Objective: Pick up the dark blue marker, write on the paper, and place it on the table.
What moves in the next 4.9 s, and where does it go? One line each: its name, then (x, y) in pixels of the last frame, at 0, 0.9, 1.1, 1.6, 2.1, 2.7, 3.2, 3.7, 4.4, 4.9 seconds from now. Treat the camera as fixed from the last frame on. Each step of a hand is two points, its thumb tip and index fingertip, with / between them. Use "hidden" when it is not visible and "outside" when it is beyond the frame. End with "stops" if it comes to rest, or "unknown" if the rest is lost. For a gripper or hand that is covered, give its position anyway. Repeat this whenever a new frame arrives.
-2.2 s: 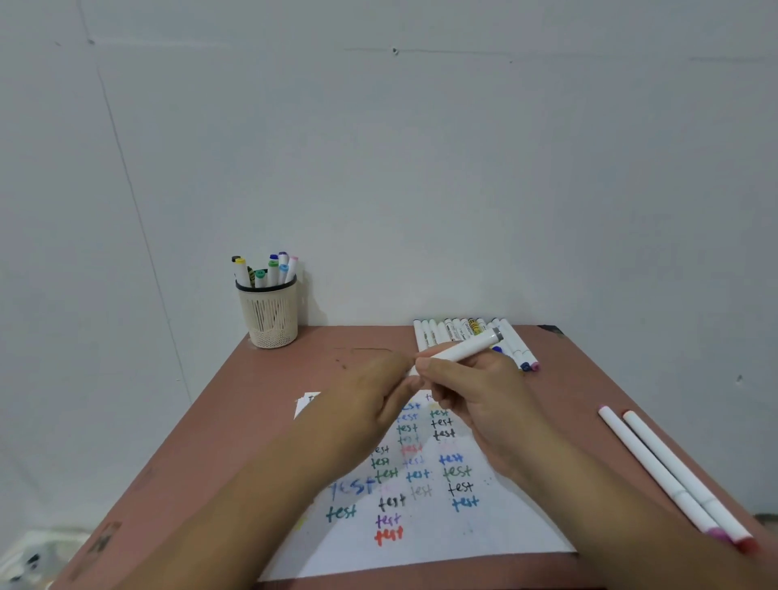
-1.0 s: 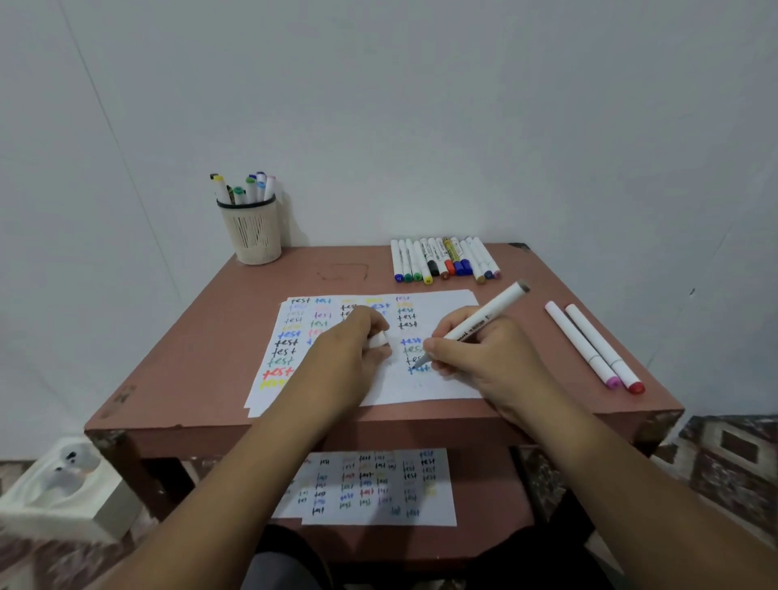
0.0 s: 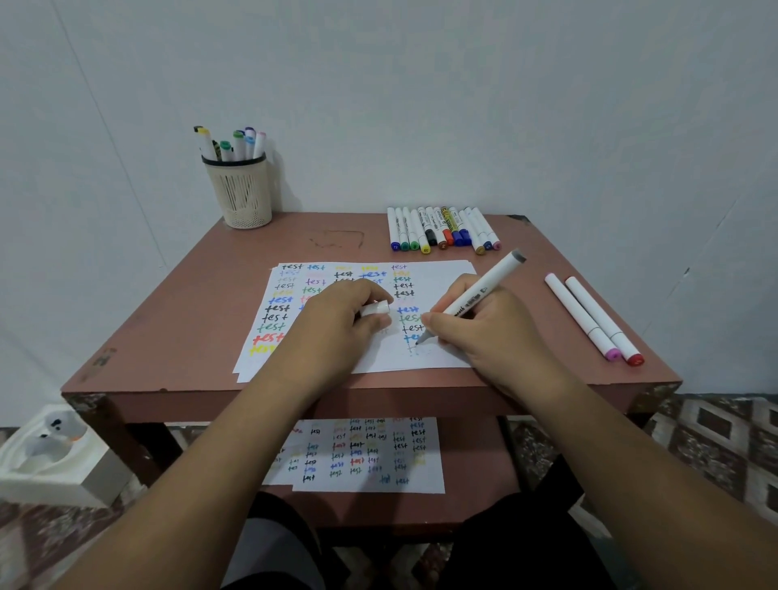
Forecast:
gray marker: (472, 297) (480, 293) (482, 292) (478, 300) (453, 311) (477, 260) (338, 103) (261, 111) (256, 148) (257, 144)
gray marker's cap: (374, 309) (377, 310) (381, 312) (391, 319) (390, 326) (418, 284) (294, 134) hidden hidden hidden
left hand: (386, 312)/(390, 298) (387, 316)/(386, 306) (392, 318)/(395, 303) (403, 330)/(402, 314) (398, 337)/(391, 327) (406, 313)/(384, 317) (269, 190)/(254, 182) (265, 203)/(249, 191) (275, 212)/(262, 199) (317, 217)/(303, 188)
right hand: (425, 316)/(438, 321) (437, 319)/(446, 321) (438, 313)/(446, 317) (421, 321)/(435, 303) (403, 335)/(414, 313) (467, 262)/(474, 249) (346, 97)/(340, 100) (256, 111)/(265, 105) (249, 122)/(262, 146) (324, 147)/(337, 157)

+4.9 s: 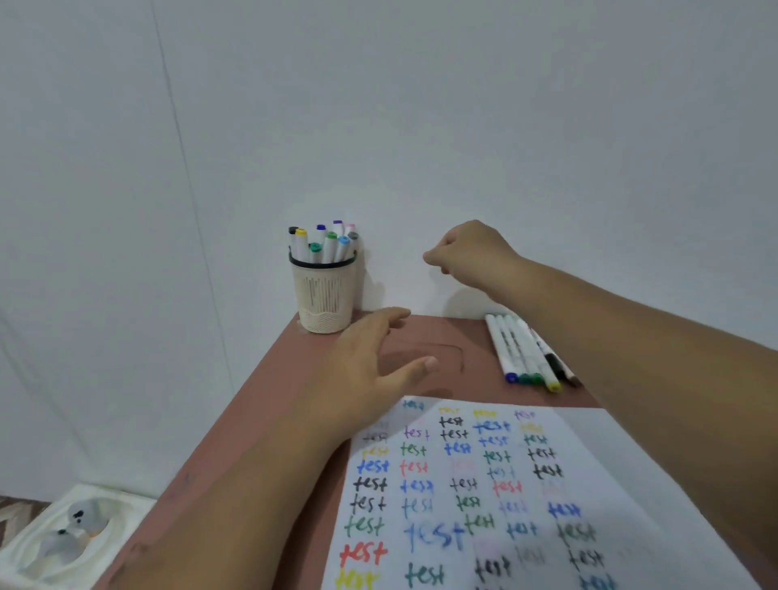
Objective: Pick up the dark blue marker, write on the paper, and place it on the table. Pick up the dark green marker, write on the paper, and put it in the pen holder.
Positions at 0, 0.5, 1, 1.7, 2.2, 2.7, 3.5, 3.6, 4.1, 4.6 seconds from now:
dark blue marker: (501, 348) (493, 349) (450, 355) (695, 433) (742, 505) (729, 565) (736, 552) (744, 550) (744, 549) outside
dark blue marker's cap: hidden hidden hidden (621, 479) hidden hidden (546, 522) (550, 527) (565, 535) (571, 550)
left hand: (435, 356)/(410, 308) (449, 380)/(430, 335) (418, 365)/(424, 339) (648, 495)/(672, 488) (595, 506)/(594, 481) (550, 508)/(564, 480) (572, 533)/(556, 507) (576, 534)/(566, 513) (587, 547)/(594, 526) (596, 569)/(587, 549)
right hand: (431, 253)/(442, 263) (495, 342)/(506, 340) (456, 365)/(469, 362) (635, 455)/(630, 444) (669, 545)/(693, 498) outside outside (663, 586)/outside outside (682, 554)/(693, 556)

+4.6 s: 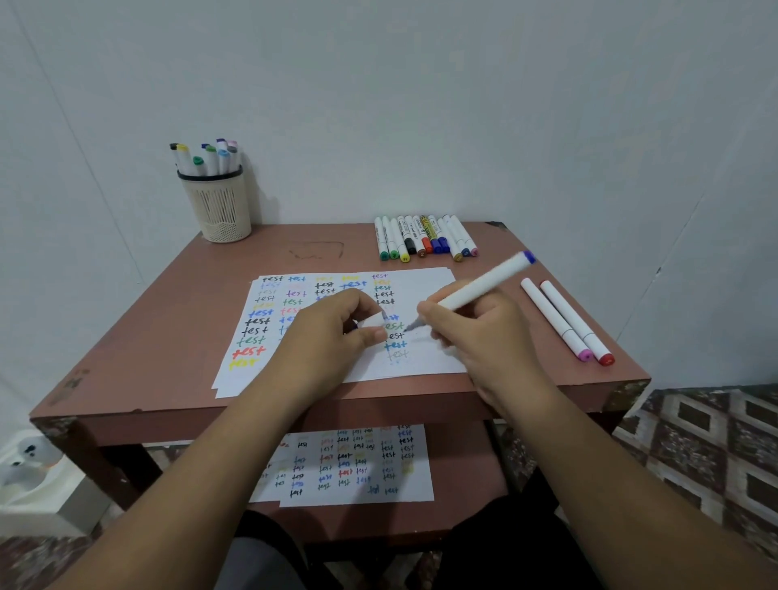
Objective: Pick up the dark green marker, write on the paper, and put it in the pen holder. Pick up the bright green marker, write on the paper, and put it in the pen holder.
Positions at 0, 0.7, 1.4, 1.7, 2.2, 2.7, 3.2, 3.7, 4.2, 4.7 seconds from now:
dark blue marker: (472, 291) (443, 305) (448, 276) (522, 263) hidden hidden hidden hidden hidden (532, 303)
dark green marker: (381, 238) (381, 238) (381, 238) (381, 238) (381, 238) (381, 238) (381, 238) (374, 236) (373, 191) (434, 218)
dark blue marker's cap: (370, 321) (376, 330) (411, 328) (533, 319) hidden hidden hidden hidden hidden hidden
dark green marker's cap: hidden hidden hidden hidden hidden hidden hidden hidden (353, 216) (391, 242)
left hand: (384, 328)/(379, 319) (385, 340)/(388, 332) (409, 348)/(398, 329) (464, 319)/(448, 290) (518, 324)/(496, 291) (496, 315)/(475, 286) (365, 279)/(357, 252) (327, 259)/(324, 232) (344, 215)/(337, 196) (395, 239)/(402, 261)
right hand: (422, 306)/(428, 307) (389, 331)/(402, 312) (421, 296)/(444, 258) (510, 268)/(520, 288) (550, 297)/(530, 264) (537, 295)/(534, 284) (424, 233)/(433, 241) (382, 232)/(377, 230) (360, 203)/(358, 213) (403, 237)/(404, 234)

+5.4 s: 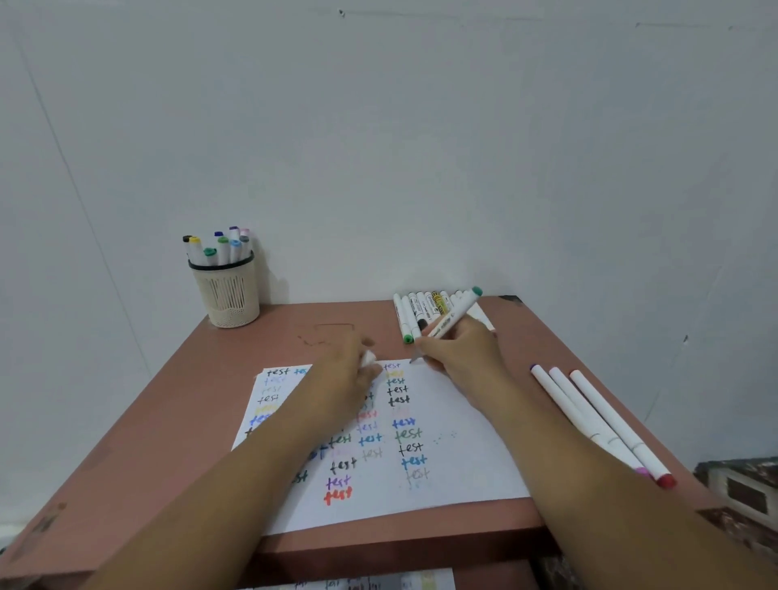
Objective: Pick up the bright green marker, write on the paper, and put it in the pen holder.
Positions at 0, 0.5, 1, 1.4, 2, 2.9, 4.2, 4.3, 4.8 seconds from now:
dark green marker: (447, 324) (445, 324) (448, 322) (450, 321) (455, 317) (418, 345) (248, 191) (236, 208) (223, 236)
dark green marker's cap: (367, 359) (367, 364) (368, 364) (368, 364) (370, 364) (368, 360) (219, 218) hidden hidden
left hand: (378, 357)/(376, 345) (382, 368)/(378, 362) (383, 367)/(380, 362) (382, 367)/(380, 362) (382, 367)/(380, 364) (384, 367)/(379, 363) (250, 310)/(234, 297) (249, 309)/(234, 296) (263, 308)/(248, 290)
right hand: (416, 343)/(422, 338) (420, 344)/(427, 342) (420, 340)/(425, 337) (421, 340)/(428, 337) (423, 332)/(430, 331) (380, 367)/(393, 351) (258, 186)/(269, 175) (242, 195)/(247, 194) (226, 223)/(239, 238)

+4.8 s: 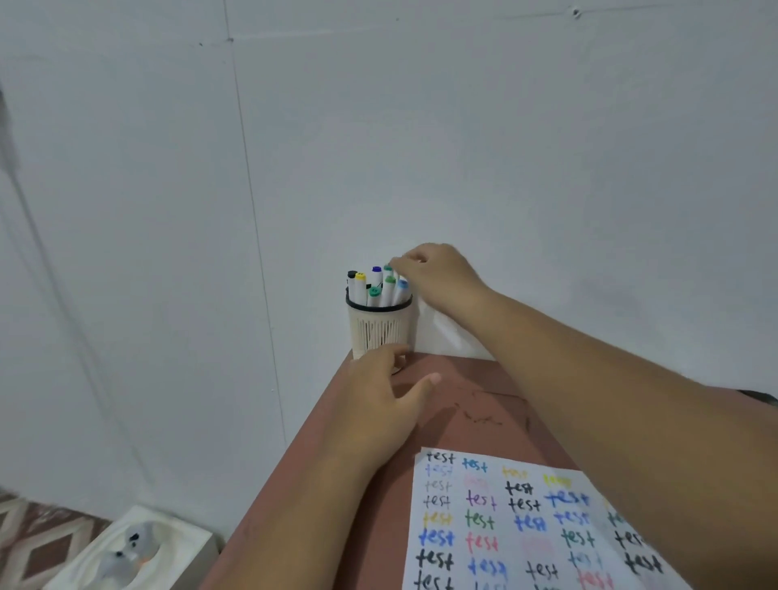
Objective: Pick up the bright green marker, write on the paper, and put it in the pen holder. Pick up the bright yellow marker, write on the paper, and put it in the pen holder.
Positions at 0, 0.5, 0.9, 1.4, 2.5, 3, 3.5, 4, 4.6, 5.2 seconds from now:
bright green marker: (596, 405) (596, 405) (594, 405) (579, 364) outside (727, 453) (723, 458) (734, 461) (755, 463) (761, 463)
bright green marker's cap: hidden hidden hidden hidden (736, 521) (607, 487) (613, 499) (616, 499) (624, 512) (635, 504)
left hand: (435, 372)/(411, 343) (569, 434)/(533, 371) (565, 450)/(531, 382) (566, 427)/(535, 374) outside/(738, 574) (602, 492)/(616, 458) (604, 503)/(619, 476) (615, 501)/(623, 481) (637, 512)/(638, 498) (650, 518)/(647, 508)
right hand: (395, 260)/(403, 277) (591, 347)/(607, 362) (600, 397)/(616, 405) (581, 359)/(597, 378) (757, 479)/(751, 484) (684, 482)/(712, 475) (681, 482)/(700, 483) (693, 489)/(711, 486) (714, 494)/(717, 463) (703, 475)/(722, 472)

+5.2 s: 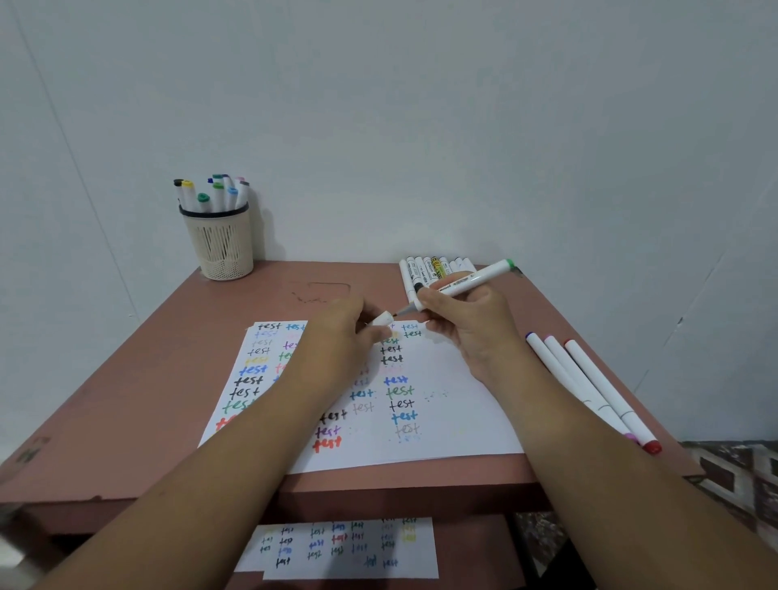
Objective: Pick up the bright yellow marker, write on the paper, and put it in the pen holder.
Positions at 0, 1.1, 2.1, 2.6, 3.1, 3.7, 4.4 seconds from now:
bright green marker: (457, 287) (458, 287) (235, 130) (218, 194) hidden hidden hidden
bright yellow marker: (407, 282) (407, 282) (407, 282) (407, 282) (407, 282) (401, 281) (415, 227)
bright green marker's cap: (382, 320) (415, 309) (212, 158) hidden hidden hidden hidden
left hand: (391, 327)/(387, 320) (401, 358)/(373, 357) (232, 262)/(211, 244) (242, 265)/(226, 248) (335, 263)/(317, 239) (363, 282)/(352, 266) (383, 254)/(385, 265)
right hand: (419, 295)/(431, 292) (424, 293)/(439, 281) (242, 123)/(257, 97) (225, 171)/(233, 194) (346, 197)/(361, 211) (405, 276)/(406, 274) (399, 242)/(392, 245)

